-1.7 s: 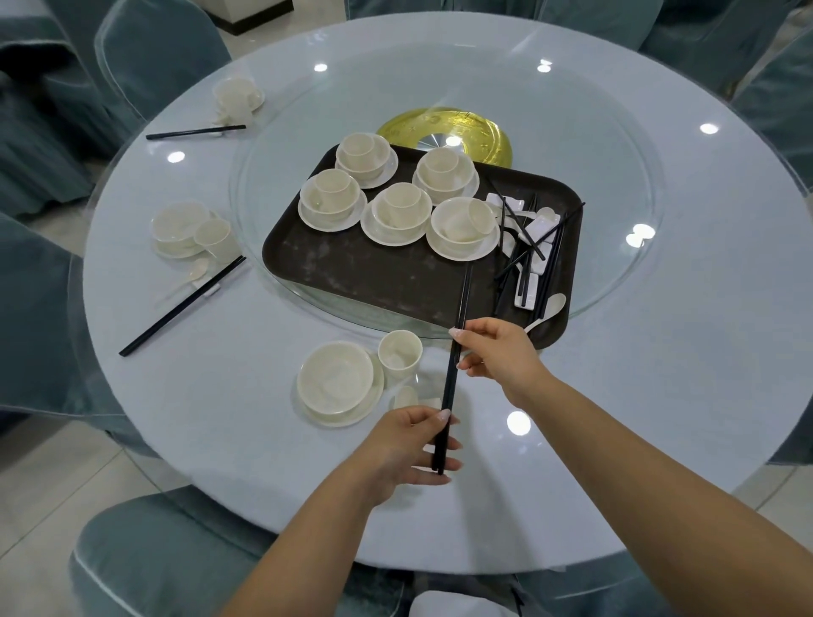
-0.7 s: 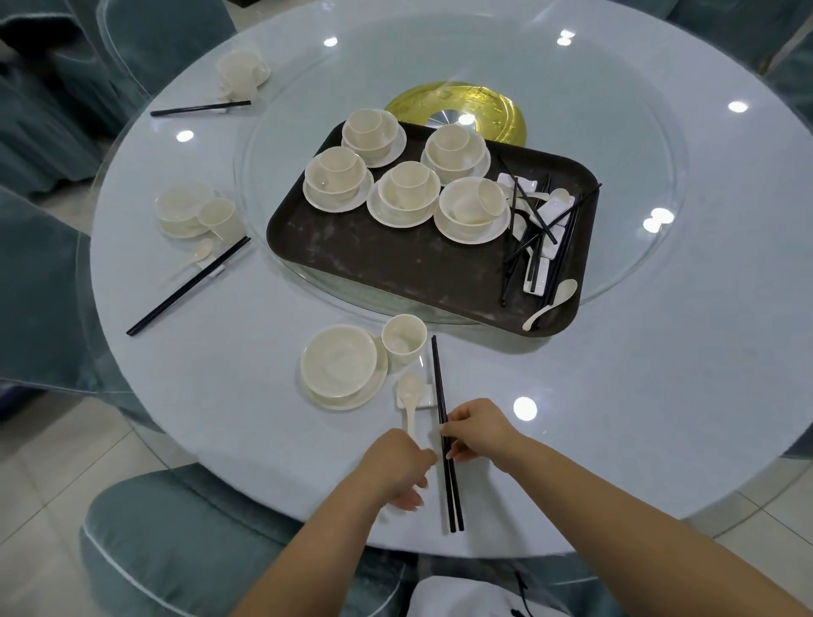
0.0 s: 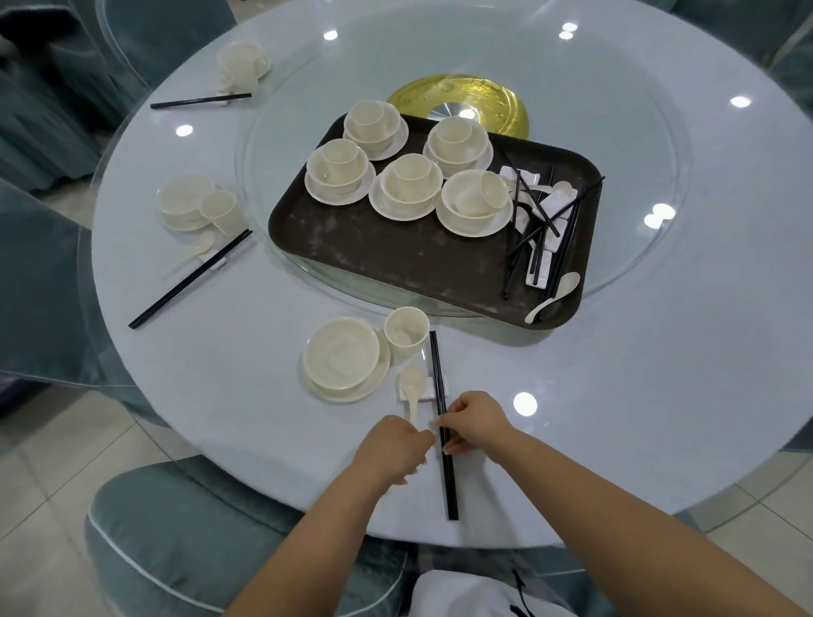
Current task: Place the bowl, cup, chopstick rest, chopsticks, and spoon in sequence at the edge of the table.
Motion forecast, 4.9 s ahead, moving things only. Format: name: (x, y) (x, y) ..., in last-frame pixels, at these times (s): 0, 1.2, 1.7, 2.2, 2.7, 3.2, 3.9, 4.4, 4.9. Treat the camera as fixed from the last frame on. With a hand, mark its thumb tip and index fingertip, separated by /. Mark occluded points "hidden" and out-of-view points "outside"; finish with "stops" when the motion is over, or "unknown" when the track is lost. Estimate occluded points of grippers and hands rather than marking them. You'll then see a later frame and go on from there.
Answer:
dark brown serving tray: (437, 219) (437, 219) (445, 215) (463, 211) (474, 202) (490, 196) (515, 189) (524, 185) (516, 183)
left hand: (427, 430)/(424, 448) (393, 314)/(395, 340) (358, 291)/(353, 299) (356, 294)/(349, 277) (368, 296)/(363, 266) (381, 289)/(392, 266) (437, 288)/(442, 277) (457, 297)/(456, 280) (470, 297)/(470, 305)
right hand: (437, 421)/(452, 419) (498, 355)/(489, 309) (515, 352)/(502, 308) (561, 312)/(555, 312) (561, 289)/(563, 293) (602, 277)/(596, 277) (527, 282)/(512, 256) (553, 291)/(542, 254) (527, 298)/(539, 281)

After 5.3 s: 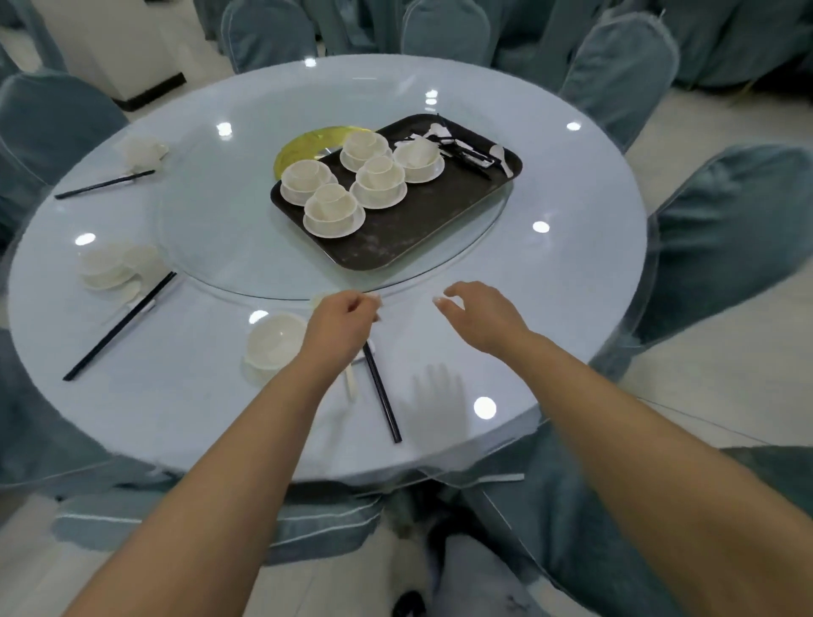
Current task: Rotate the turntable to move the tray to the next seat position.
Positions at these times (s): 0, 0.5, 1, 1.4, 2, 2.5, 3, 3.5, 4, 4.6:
left hand: (374, 294)/(382, 311) (491, 311)/(491, 339) (757, 335)/(733, 359) outside/(811, 352) outside outside (754, 184)/(751, 204) (684, 180)/(677, 203) (616, 177)/(616, 198) (508, 203)/(513, 222)
right hand: (437, 296)/(447, 291) (549, 331)/(551, 322) outside/(804, 357) outside outside outside (801, 162)/(784, 182) (699, 164)/(686, 180) (626, 155)/(619, 167) (537, 184)/(534, 195)

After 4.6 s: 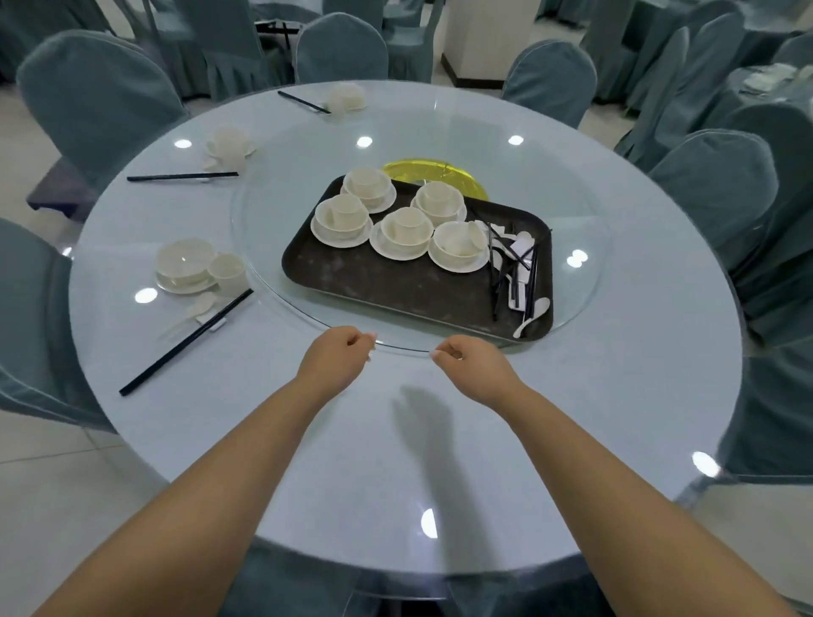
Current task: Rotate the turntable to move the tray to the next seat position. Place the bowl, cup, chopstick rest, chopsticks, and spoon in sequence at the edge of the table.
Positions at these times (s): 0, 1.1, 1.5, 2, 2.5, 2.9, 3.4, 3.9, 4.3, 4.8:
white bowl on saucer: (459, 249) (459, 249) (459, 249) (455, 267) (374, 337) (321, 382) (309, 382) (302, 376) stops
small white cup: (466, 239) (466, 239) (466, 239) (443, 251) (369, 316) (309, 363) (293, 362) (299, 362) (361, 343) (375, 356)
left hand: (371, 330)/(369, 353) (382, 284)/(377, 305) (375, 284)/(373, 304) (356, 327)/(360, 342) (331, 347)/(328, 339) (294, 391)/(282, 381) (278, 398)/(285, 379) (283, 374)/(289, 355) (338, 358)/(351, 337) (320, 371)/(328, 354)
right hand: (433, 348)/(435, 357) (459, 291)/(452, 299) (460, 276)/(461, 279) (468, 297)/(467, 290) (407, 352)/(409, 351) (356, 393)/(360, 388) (362, 379)/(358, 379) (319, 367)/(311, 365) (382, 350)/(370, 346) (400, 355)/(390, 362)

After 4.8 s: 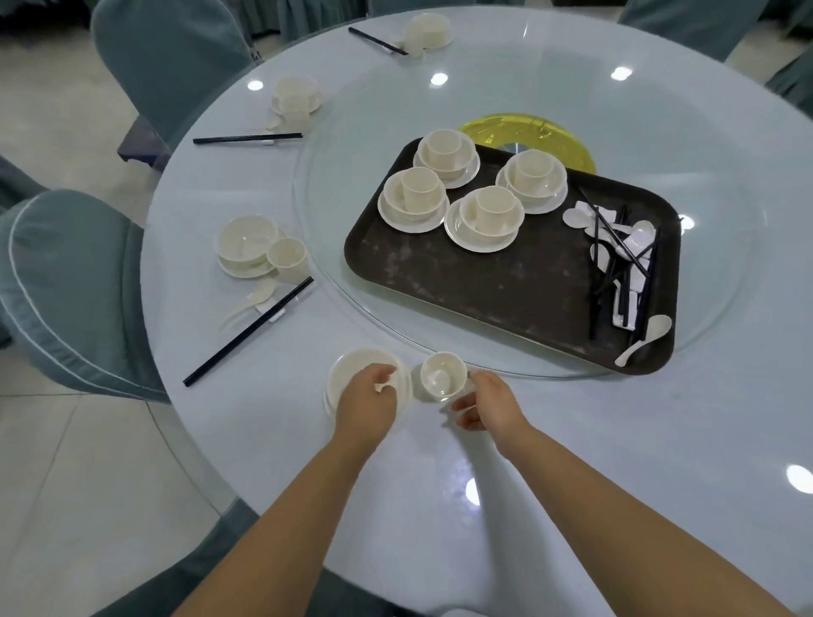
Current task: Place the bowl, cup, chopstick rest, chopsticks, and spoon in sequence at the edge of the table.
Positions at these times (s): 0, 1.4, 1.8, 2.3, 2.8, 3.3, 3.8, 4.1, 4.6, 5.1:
pair of black chopsticks: hidden hidden (622, 261) (614, 264) (614, 278) (552, 327) (516, 311) (510, 324) (511, 332) (494, 341)
white chopstick rest: hidden hidden hidden hidden hidden (634, 304) (634, 304) (634, 304) (629, 304) (617, 310)
left hand: (381, 389)/(390, 367) (461, 306)/(474, 300) (497, 296)/(503, 293) (501, 298)/(507, 297) (508, 304)/(514, 302) (556, 309)/(559, 329) (518, 308)/(523, 304) (512, 318)/(518, 309) (513, 323)/(517, 313) (495, 331)/(501, 321)
right hand: (473, 377)/(460, 382) (605, 331)/(596, 327) (600, 300)/(588, 303) (610, 277)/(614, 298) (601, 296)/(599, 312) (534, 334)/(528, 346) (591, 312)/(583, 313) (634, 320)/(623, 322) (612, 316)/(638, 321) (606, 324)/(605, 344)

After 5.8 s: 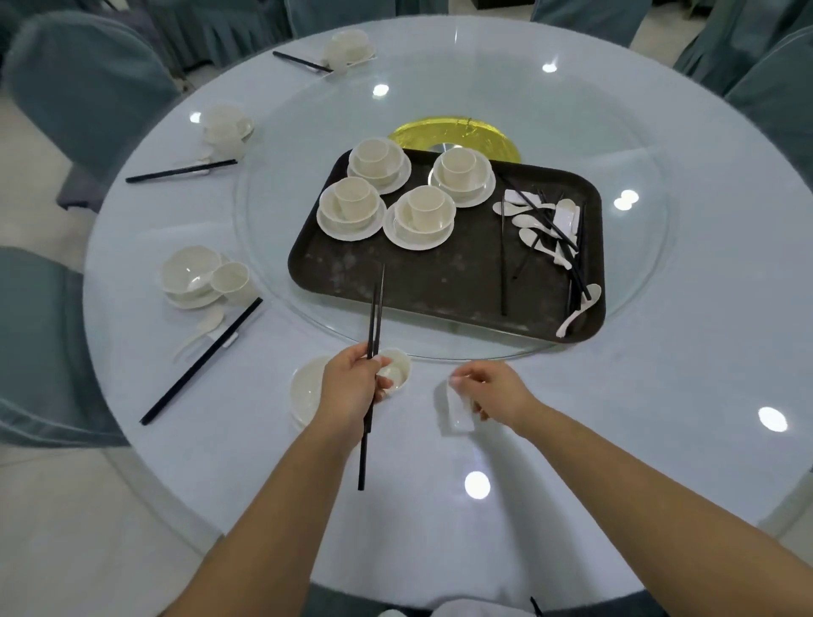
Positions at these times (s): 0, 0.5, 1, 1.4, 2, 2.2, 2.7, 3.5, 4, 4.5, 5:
pair of black chopsticks: (371, 378) (319, 440) (313, 443) (311, 440) (326, 442) (324, 443) (353, 409) (374, 422) (382, 410) (390, 417) (416, 384)
white chopstick rest: (460, 407) (406, 452) (402, 440) (409, 416) (420, 441) (409, 438) (411, 436) stops
left hand: (374, 358)/(378, 346) (327, 430)/(328, 412) (321, 433)/(321, 415) (321, 431)/(320, 413) (338, 435)/(336, 416) (337, 436)/(332, 417) (366, 419)/(366, 394) (387, 440)/(397, 426) (385, 428)/(397, 412) (398, 457)/(403, 442) (397, 483)/(405, 473)
right hand: (456, 379)/(453, 385) (392, 433)/(393, 423) (418, 451)/(421, 429) (426, 422)/(423, 403) (394, 450)/(431, 482) (388, 462)/(404, 478) (384, 427)/(367, 438) (364, 420)/(356, 413) (371, 416)/(367, 404) (383, 414)/(382, 406) (409, 375)/(408, 370)

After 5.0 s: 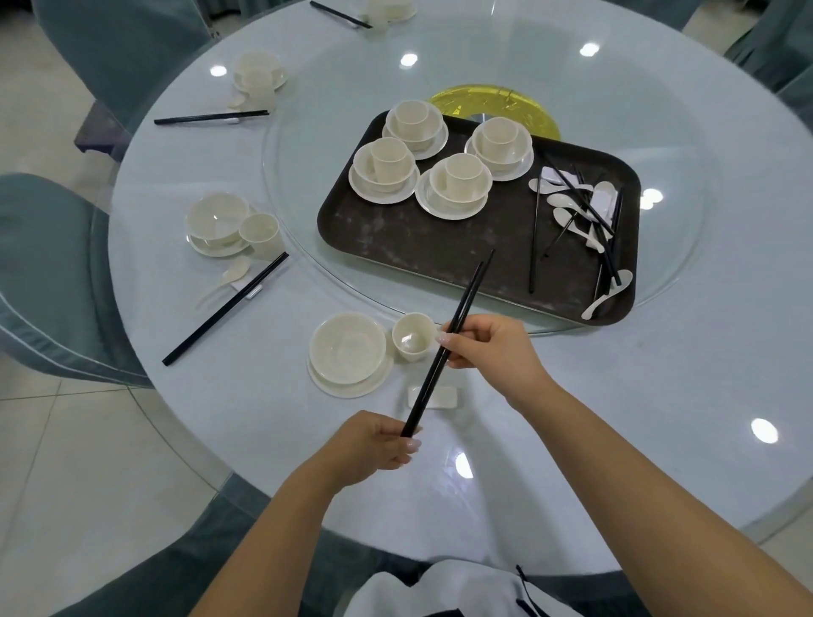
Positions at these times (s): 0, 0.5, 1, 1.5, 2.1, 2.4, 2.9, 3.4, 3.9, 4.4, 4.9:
pair of black chopsticks: (447, 346) (450, 399) (443, 433) (447, 427) stops
left hand: (416, 442)/(424, 433) (441, 484)/(442, 469) (437, 508)/(439, 505) (445, 508)/(451, 500) (440, 458)/(433, 448) (431, 434)/(420, 418) (431, 431)/(416, 408) (424, 430)/(417, 412) (418, 432)/(417, 393) (417, 429)/(414, 389) (416, 433)/(413, 387)
right hand: (440, 337)/(439, 332) (446, 381)/(453, 387) (440, 412)/(448, 418) (444, 413)/(455, 424) (448, 419)/(457, 423) (449, 401)/(465, 380) (453, 409)/(453, 377) (459, 414)/(449, 389) (457, 408)/(446, 386) stops

